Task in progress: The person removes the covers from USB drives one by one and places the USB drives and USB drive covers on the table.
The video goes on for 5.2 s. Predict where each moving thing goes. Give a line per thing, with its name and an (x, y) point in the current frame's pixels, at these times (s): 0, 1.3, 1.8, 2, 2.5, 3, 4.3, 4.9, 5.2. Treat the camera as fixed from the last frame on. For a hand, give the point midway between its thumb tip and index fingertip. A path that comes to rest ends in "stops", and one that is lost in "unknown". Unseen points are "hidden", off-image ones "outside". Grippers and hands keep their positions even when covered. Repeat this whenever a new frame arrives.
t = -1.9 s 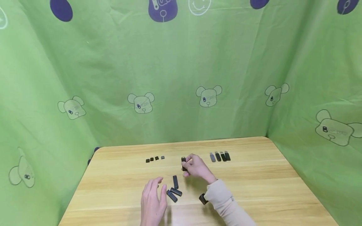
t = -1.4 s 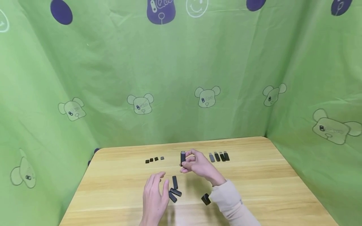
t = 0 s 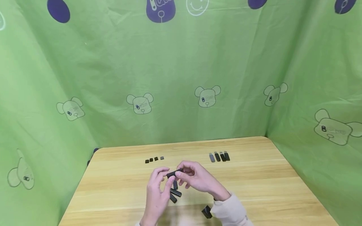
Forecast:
black USB drive: (176, 172) (175, 180) (175, 179) (175, 179) (188, 179) (198, 160) (206, 158) stops
small black USB cap: (169, 175) (172, 176) (172, 175) (172, 174) (141, 156) (140, 158) (141, 161) (149, 162) (155, 157)
right hand: (184, 174) (184, 187) (185, 186) (186, 187) (200, 187) (209, 166) (215, 162) (217, 161) (217, 157)

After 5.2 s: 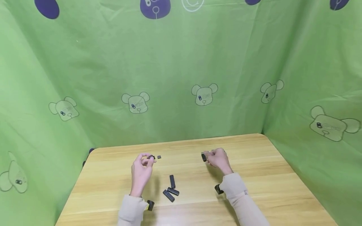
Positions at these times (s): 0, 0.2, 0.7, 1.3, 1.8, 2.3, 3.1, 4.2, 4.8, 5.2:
small black USB cap: (152, 157) (154, 152) (165, 152) (165, 155) stops
black USB drive: (173, 181) (173, 181) (173, 181) (173, 181) (173, 181) (173, 181) (173, 181) (172, 182) (172, 182) (171, 174)
left hand: (162, 156) (164, 152) (174, 152) (176, 155) (174, 155) (163, 142) (143, 168) (145, 178) stops
right hand: (214, 155) (213, 156) (205, 176) (202, 194) (204, 195) (209, 185) (198, 167) (181, 174) (185, 178) (185, 172)

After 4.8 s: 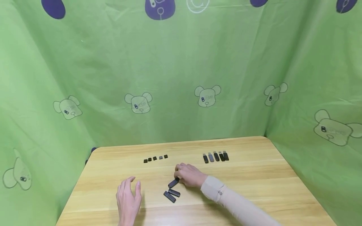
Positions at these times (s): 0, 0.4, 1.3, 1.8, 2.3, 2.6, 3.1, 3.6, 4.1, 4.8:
black USB drive: (173, 183) (172, 175) (173, 165) (171, 164) (172, 170) (173, 173) (177, 173) (180, 171) (179, 172) (185, 168)
small black USB cap: (177, 180) (177, 174) (178, 165) (176, 166) (176, 173) (177, 176) (184, 172) (184, 164) (177, 166) (183, 161)
left hand: (146, 179) (146, 179) (155, 174) (174, 164) (179, 167) (181, 170) (182, 172) (187, 175) (193, 175) (187, 165)
right hand: (187, 179) (186, 173) (187, 165) (185, 166) (185, 173) (183, 177) (188, 173) (190, 167) (187, 170) (192, 165)

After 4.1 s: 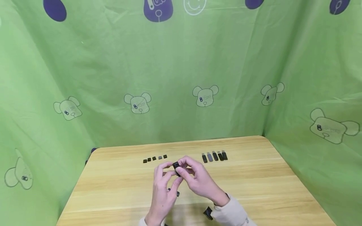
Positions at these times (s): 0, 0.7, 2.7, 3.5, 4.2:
black USB drive: (178, 170) (183, 165) (197, 180) (199, 151) (199, 160)
small black USB cap: (176, 164) (182, 159) hidden (154, 160) (158, 163)
left hand: (191, 174) (186, 163) unknown
right hand: (185, 168) (190, 163) (204, 180) (207, 149) (209, 158)

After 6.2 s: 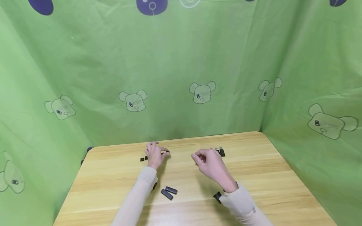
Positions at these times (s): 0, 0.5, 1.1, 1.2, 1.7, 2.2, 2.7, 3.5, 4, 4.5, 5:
left hand: (177, 151) (178, 154) (177, 154) (177, 152) (167, 143) (162, 164) (162, 178) stops
right hand: (201, 158) (201, 164) (205, 167) (205, 167) (208, 165) (204, 173) (196, 178) (179, 177) (180, 185) (179, 187) (180, 188)

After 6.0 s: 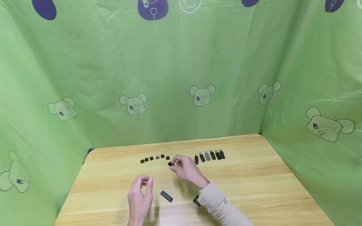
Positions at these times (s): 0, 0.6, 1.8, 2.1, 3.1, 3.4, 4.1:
black USB drive: (173, 164) (179, 161) (176, 169) (177, 174) (175, 177) (181, 180) (189, 152)
small black USB cap: (170, 164) (177, 154) (175, 161) (174, 165) (172, 170) (167, 166) (157, 158)
left hand: (160, 178) (163, 175) (180, 165) (184, 165) (180, 167) unknown
right hand: (180, 166) (185, 156) (184, 163) (182, 166) (182, 176) (187, 180) (196, 151)

